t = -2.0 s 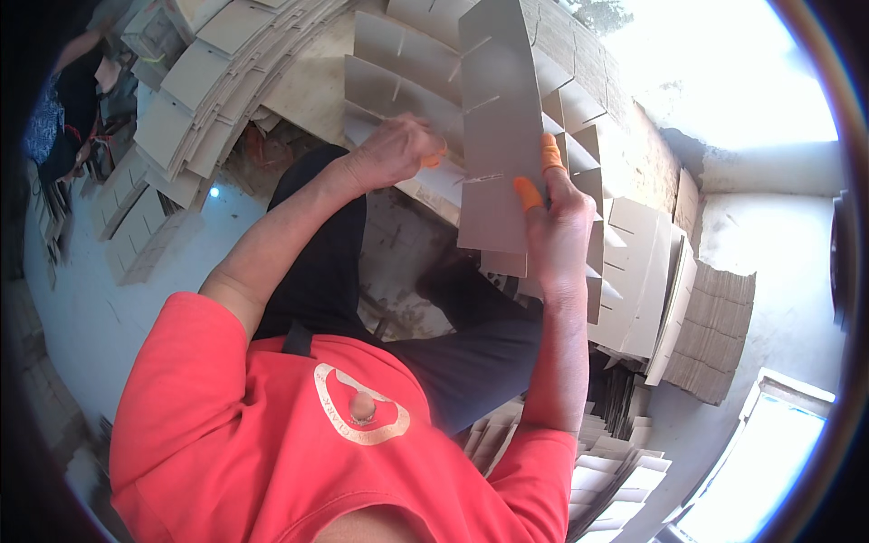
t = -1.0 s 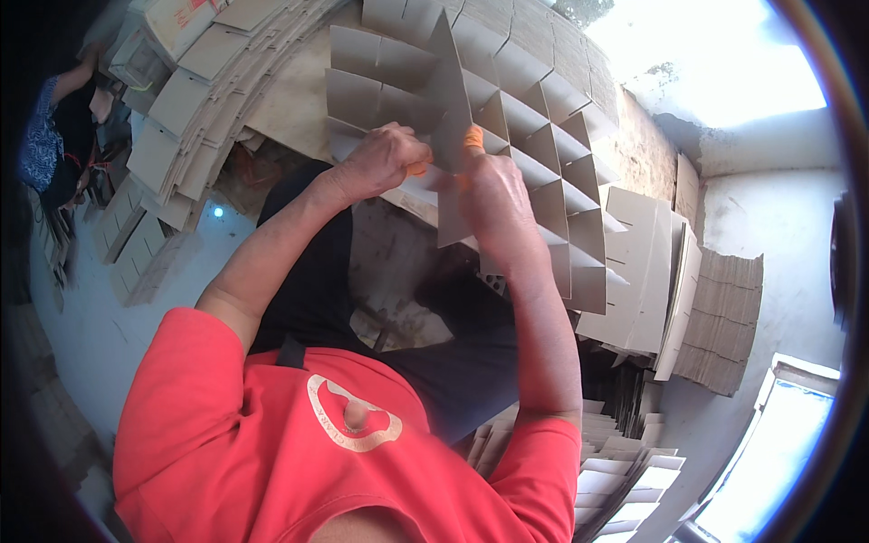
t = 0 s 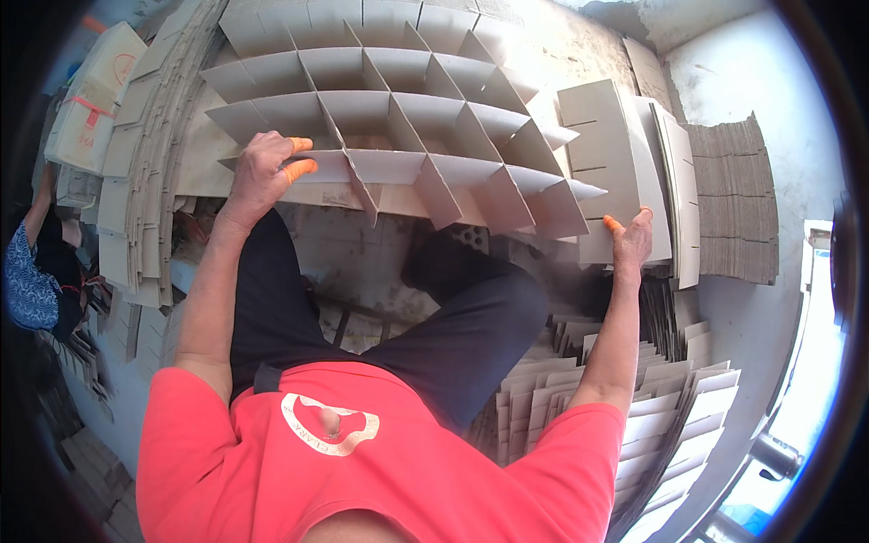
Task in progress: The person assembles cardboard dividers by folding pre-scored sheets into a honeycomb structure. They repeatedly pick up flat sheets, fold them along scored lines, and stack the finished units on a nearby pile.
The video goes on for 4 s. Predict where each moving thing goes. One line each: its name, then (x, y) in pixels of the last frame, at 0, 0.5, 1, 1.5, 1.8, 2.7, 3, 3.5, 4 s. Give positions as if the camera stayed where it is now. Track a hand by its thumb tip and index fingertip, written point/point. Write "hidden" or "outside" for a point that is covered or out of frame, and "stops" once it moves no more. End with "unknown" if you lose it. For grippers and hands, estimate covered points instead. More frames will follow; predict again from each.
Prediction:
cardboard divider grid: (401, 133) (378, 128) (308, 115) (252, 122) (324, 99) (325, 107) (333, 107) (322, 108) (330, 130)
short slotted cardboard strip: (604, 170) (650, 156) (359, 64) (258, 104) (255, 113) (258, 120) (266, 117) (273, 126) hidden
left hand: (310, 168)/(306, 143) (299, 163)/(292, 136) (255, 163)/(253, 146) (263, 158)/(259, 155) (265, 158)/(261, 152) (266, 152)/(265, 146) (272, 151)/(269, 146) (269, 161)/(264, 133) (299, 113)/(317, 74)
right hand: (609, 217)/(640, 211) (667, 197)/(664, 203) (434, 94)/(445, 66) (299, 110)/(305, 70) (286, 118)/(283, 73) (295, 158)/(289, 133) (305, 159)/(289, 119) (307, 138)/(313, 112) (368, 156)/(381, 122)

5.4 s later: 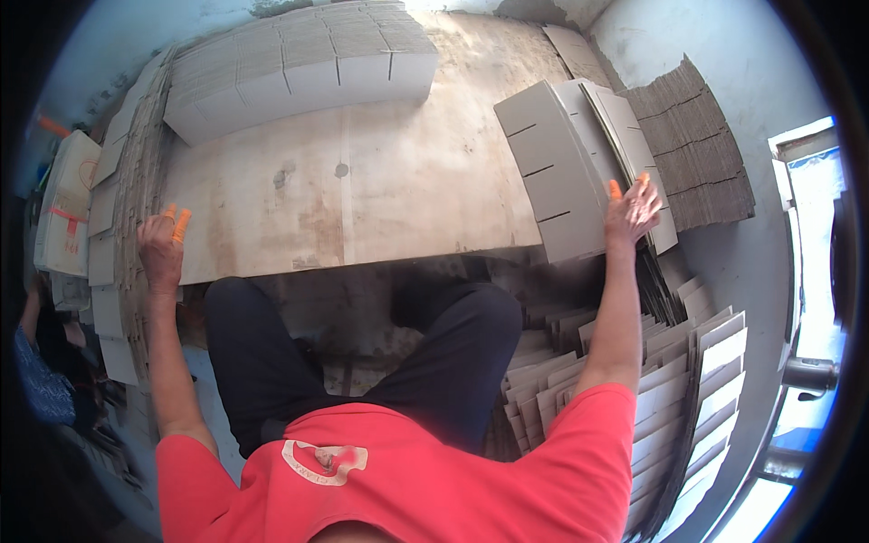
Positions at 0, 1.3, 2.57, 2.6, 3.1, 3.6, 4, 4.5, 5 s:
short slotted cardboard strip: (554, 170) (559, 162) (489, 70) (485, 65) (476, 58) (458, 53) (426, 62) (434, 55) (434, 53)
long slotted cardboard strip: hidden hidden (281, 94) (282, 92) (293, 108) (278, 154) (289, 163) (285, 162) (340, 159)
left hand: (173, 225)/(172, 207) (242, 229)/(239, 215) (351, 73)/(348, 51) (354, 70)/(352, 50) (352, 92)/(353, 90) (378, 132)/(379, 128) (393, 144)/(393, 138) (402, 135)/(382, 117) (352, 63)/(354, 56)
right hand: (614, 185)/(647, 173) (586, 167)/(595, 169) (503, 92)/(531, 80) (499, 91)/(529, 77) (485, 90)/(509, 69) (468, 100)/(486, 73) (452, 113)/(458, 70) (444, 137)/(458, 94) (437, 132)/(462, 95)

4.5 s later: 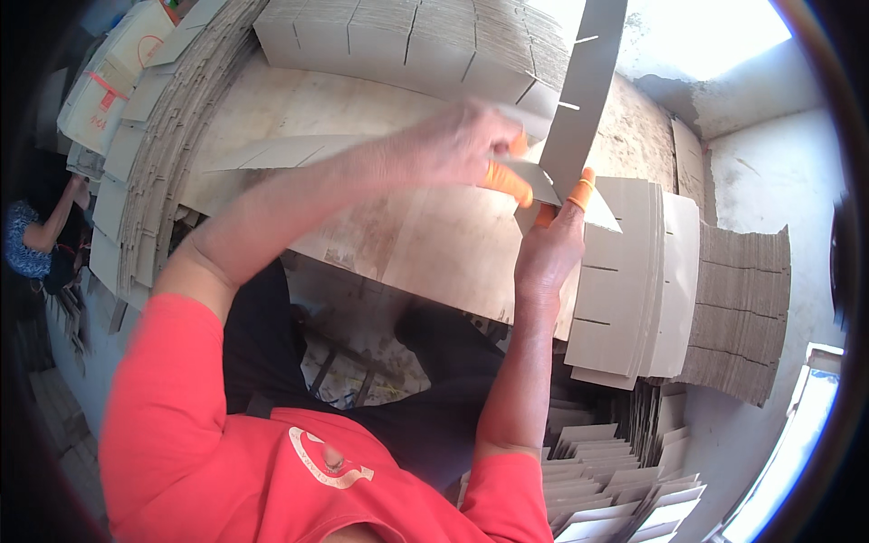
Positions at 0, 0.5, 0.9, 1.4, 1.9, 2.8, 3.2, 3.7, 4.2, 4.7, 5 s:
short slotted cardboard strip: (581, 109) (580, 104) (572, 100) (570, 109) (547, 154) (557, 147) (555, 160) (538, 188) (533, 211) (527, 240) (527, 240)
long slotted cardboard strip: (367, 149) (432, 176) (428, 186) (410, 214) (406, 228) (417, 225) (400, 249) (387, 269) (386, 277) (385, 278) (375, 281)
long slotted cardboard strip: hidden (399, 59) (390, 71) (376, 90) (384, 101) (434, 163) (423, 178) (431, 192) (415, 199) (396, 193) (396, 193)
long slotted cardboard strip: hidden hidden hidden hidden hidden (395, 54) (391, 72) (399, 91) (388, 120) stops
short slotted cardboard strip: hidden hidden hidden hidden hidden hidden hidden hidden (620, 287) (616, 277) (620, 269)
left hand: (512, 187)/(501, 153) (485, 65)/(490, 58) (494, 80)/(493, 80) (477, 91)/(478, 93) (516, 147)/(511, 143) (484, 64)/(482, 63) (483, 74)/(488, 77) (494, 105)/(492, 102) (468, 138)/(474, 127) (388, 221)/(403, 169) (360, 269)/(369, 214)
right hand: (550, 206)/(590, 171) (547, 198)/(593, 174) (545, 199)/(587, 169) (556, 214)/(584, 184) (524, 240)/(556, 205) (536, 253)/(568, 210) (530, 276)/(565, 231) (520, 296)/(552, 245) (538, 305)/(549, 252) (621, 324)/(657, 317) (628, 320)/(655, 321)

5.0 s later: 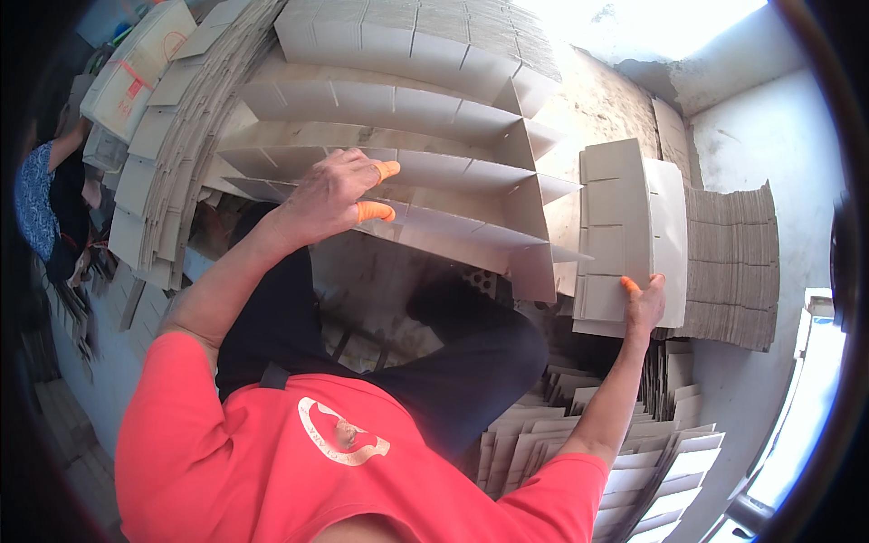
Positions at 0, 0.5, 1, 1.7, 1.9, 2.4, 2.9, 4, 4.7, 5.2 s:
long slotted cardboard strip: (401, 224) (399, 222) (390, 226) (379, 212) (379, 212) (379, 212) (379, 212) (378, 212) (367, 212) (376, 212)
long slotted cardboard strip: (407, 168) (407, 168) (407, 168) (395, 154) (385, 153) stops
long slotted cardboard strip: (401, 106) (401, 106) (401, 106) (401, 106) (391, 99) (394, 102) (368, 99) stops
short slotted cardboard strip: (614, 231) (694, 208) (517, 158) (498, 164) (500, 159) (476, 172) (468, 186) stops
short slotted cardboard strip: hidden hidden hidden hidden hidden hidden (608, 228) (647, 231) (448, 146) (411, 159)
left hand: (386, 218)/(394, 169) (394, 212)/(386, 200) (403, 215)/(390, 208) (417, 189)/(402, 178) (425, 103)/(421, 86) (419, 100)/(419, 97) (408, 102)/(410, 74) (367, 211)/(363, 172) (362, 202)/(360, 193) (369, 201)/(366, 193)
right hand: (626, 279)/(652, 280) (695, 258)/(702, 255) (565, 224)/(583, 183) (542, 228)/(557, 188) (544, 224)/(554, 193) (511, 221)/(511, 199) (613, 230)/(640, 222) (658, 263)/(654, 274) (496, 195)/(508, 173) (446, 198)/(448, 158)

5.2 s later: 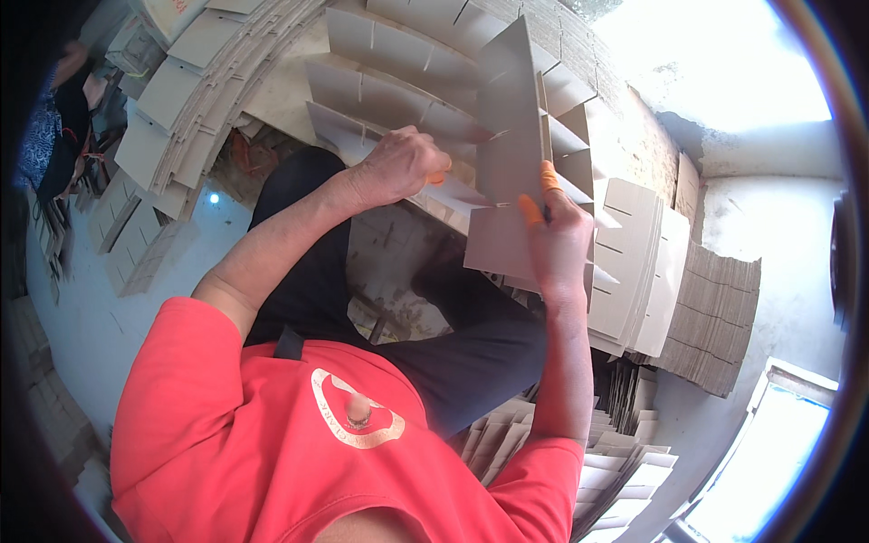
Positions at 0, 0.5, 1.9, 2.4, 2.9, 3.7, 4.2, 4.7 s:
long slotted cardboard strip: (441, 190) (449, 189) (409, 176) (407, 179) (417, 171) (449, 187) (423, 172) (391, 161)
short slotted cardboard strip: (509, 156) (491, 151) (491, 151) (491, 151) (491, 151) (491, 151) (491, 151) hidden
short slotted cardboard strip: hidden (627, 267) (455, 111) (437, 110) (418, 132) (374, 213) stops
short slotted cardboard strip: hidden hidden hidden hidden hidden (622, 258) (666, 274) (499, 97)
left hand: (435, 176)/(435, 168) (435, 181)/(441, 163) (398, 156)/(395, 147) (403, 149)/(393, 146) (408, 155)/(405, 151) (408, 159)/(407, 148) (387, 147)/(390, 112) (358, 131)/(356, 116)
right hand: (526, 201)/(539, 166) (599, 210)/(608, 201) (509, 179)/(532, 123) (494, 175)/(517, 119) (456, 171)/(454, 140) (620, 288)/(643, 299) (672, 299)/(667, 313) (563, 137)/(572, 111)

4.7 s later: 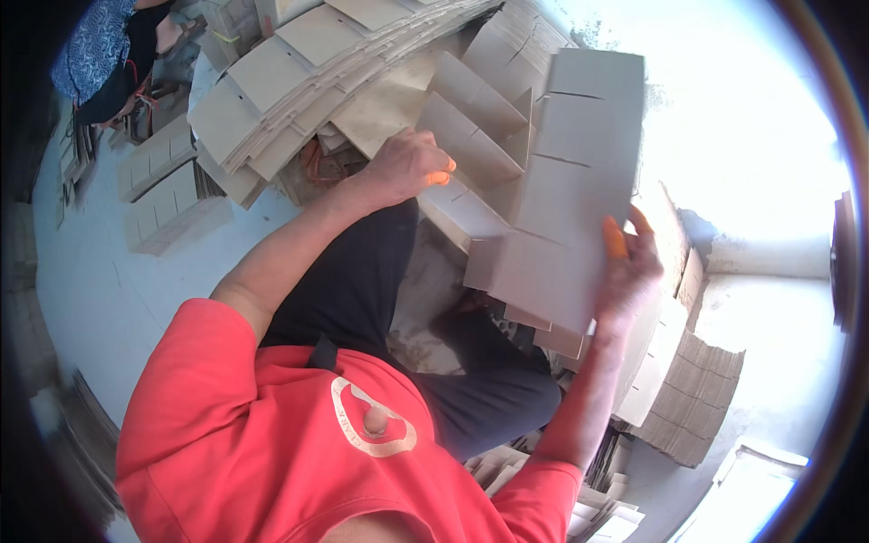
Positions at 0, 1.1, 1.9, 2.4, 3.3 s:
long slotted cardboard strip: (468, 217) (434, 207) (450, 208) (445, 203) (514, 244)
short slotted cardboard strip: (573, 190) (511, 151) (517, 162) (502, 151) (471, 151)
short slotted cardboard strip: hidden (590, 248) (596, 219) stops
left hand: (443, 181)/(446, 167) (479, 148)/(473, 161) (450, 181)/(454, 177) (450, 177)/(454, 176) (458, 184)/(464, 179)
right hand: (615, 235)/(625, 214) (625, 267)/(658, 258) (538, 217)/(571, 173) (520, 198)/(540, 157) (467, 206)/(480, 169)

